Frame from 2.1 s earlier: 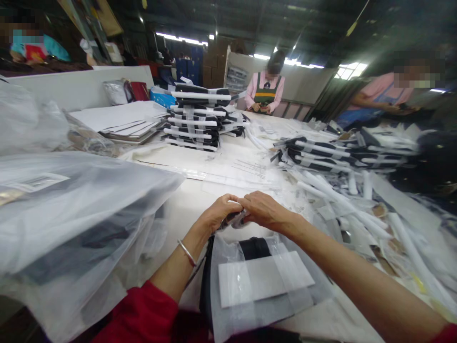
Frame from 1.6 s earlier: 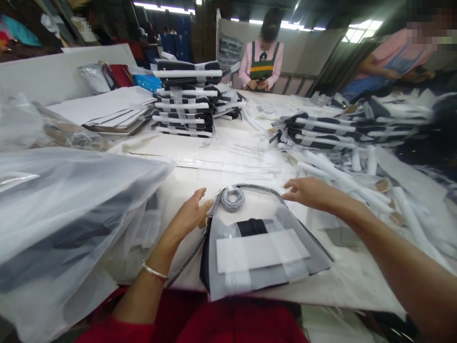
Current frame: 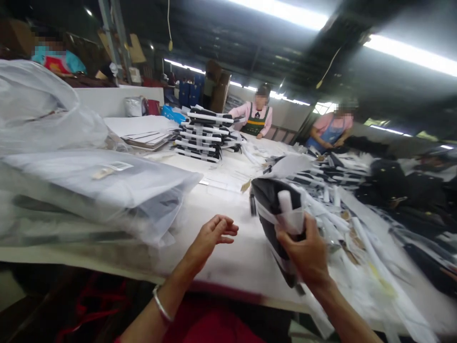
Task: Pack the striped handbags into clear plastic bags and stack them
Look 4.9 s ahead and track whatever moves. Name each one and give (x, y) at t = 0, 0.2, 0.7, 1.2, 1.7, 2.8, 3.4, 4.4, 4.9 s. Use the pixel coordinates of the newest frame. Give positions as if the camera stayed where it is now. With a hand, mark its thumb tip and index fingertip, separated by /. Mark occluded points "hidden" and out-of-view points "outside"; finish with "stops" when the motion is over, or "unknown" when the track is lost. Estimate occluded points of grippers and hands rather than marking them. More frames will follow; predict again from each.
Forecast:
black handbag with pale stripes: (280, 224) (282, 223) (242, 261) (238, 264) (247, 264) (248, 253) stops
left hand: (227, 218)/(232, 223) (227, 228)/(225, 217) (214, 235)/(209, 217) (211, 229)/(195, 217) (217, 228)/(203, 211) (240, 202)/(243, 195) (241, 190)/(238, 191) (243, 194)/(242, 195) (237, 194)/(236, 194)
right hand: (280, 225)/(295, 211) (317, 218)/(317, 210) (271, 280)/(256, 278) (261, 224)/(267, 229) (273, 228)/(275, 233) (261, 203)/(261, 197) (259, 194)/(260, 186) (250, 196)/(251, 199) (259, 199)/(260, 201)

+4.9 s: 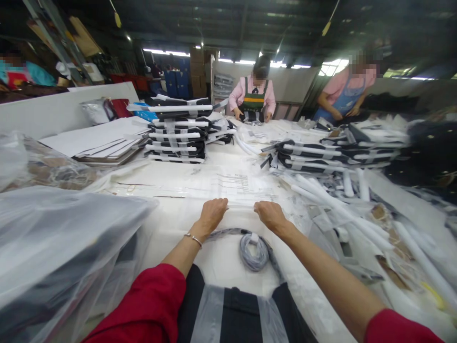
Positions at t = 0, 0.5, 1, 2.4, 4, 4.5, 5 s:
black handbag with pale stripes: (239, 318) (239, 318) (239, 318) (239, 318) (239, 318) (239, 318) (231, 284)
clear plastic bag: (239, 191) (227, 190) (238, 191) (237, 221) (235, 267) (234, 274) (233, 282)
right hand: (256, 209)/(258, 212) (279, 212)/(280, 210) (281, 207)/(292, 211) (279, 278)/(287, 270) (323, 339)/outside unknown

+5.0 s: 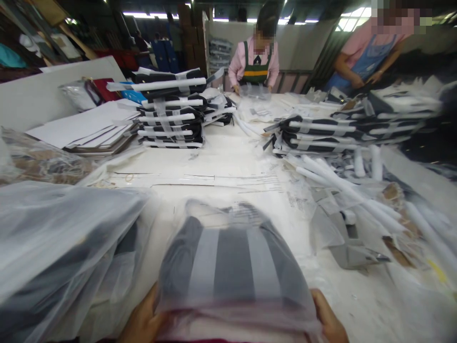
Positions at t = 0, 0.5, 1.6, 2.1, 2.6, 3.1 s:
black handbag with pale stripes: (233, 267) (231, 240) (229, 244) (221, 245) (223, 241) (225, 263)
clear plastic bag: (234, 267) (236, 257) (229, 247) (224, 251) (223, 249) (227, 267)
left hand: (177, 284)/(176, 270) (165, 286)/(168, 268) (232, 258)/(236, 257) (231, 263)/(243, 248) (228, 256)/(248, 243) (229, 284)/(247, 272)
right hand: (292, 293)/(302, 294) (314, 319)/(326, 325) (277, 199)/(277, 201) (252, 196)/(257, 183) (290, 210)/(279, 202) (325, 200)/(316, 196)

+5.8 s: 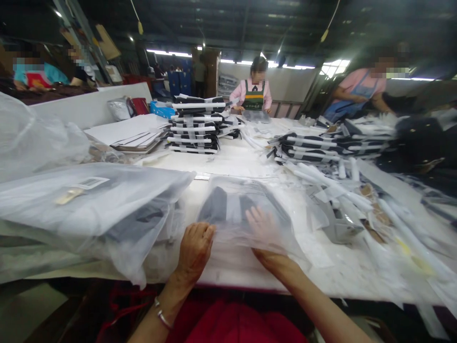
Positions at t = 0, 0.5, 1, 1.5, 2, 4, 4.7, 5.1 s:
clear plastic bag: (244, 221) (248, 228) (251, 234) (254, 230) (253, 228) (252, 206) stops
left hand: (209, 232)/(214, 229) (191, 246)/(196, 244) (188, 260)/(192, 264) (247, 254)/(259, 242) (250, 258)/(255, 244) (207, 209)/(206, 213) (253, 225)/(250, 217) (243, 213)/(237, 215)
right hand: (245, 231)/(245, 214) (305, 251)/(307, 248) (322, 278)/(333, 285) (269, 268)/(257, 247) (307, 259)/(302, 260) unknown

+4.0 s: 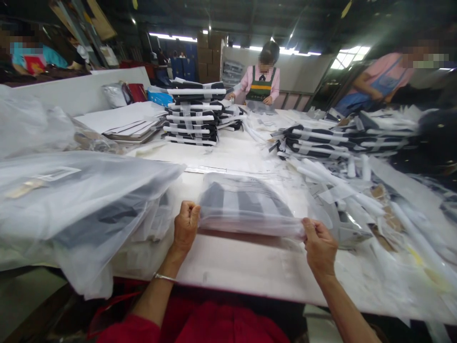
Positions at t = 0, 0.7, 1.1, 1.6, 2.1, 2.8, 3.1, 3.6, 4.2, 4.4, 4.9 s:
left hand: (196, 206)/(195, 210) (246, 226)/(243, 217) (237, 211)/(230, 213) (233, 207)/(227, 209) (215, 209)/(209, 214) (256, 239)/(259, 218) (249, 237)/(259, 218) (252, 238)/(260, 219) (260, 247)/(260, 219) (259, 248)/(260, 219) (254, 239)/(260, 219)

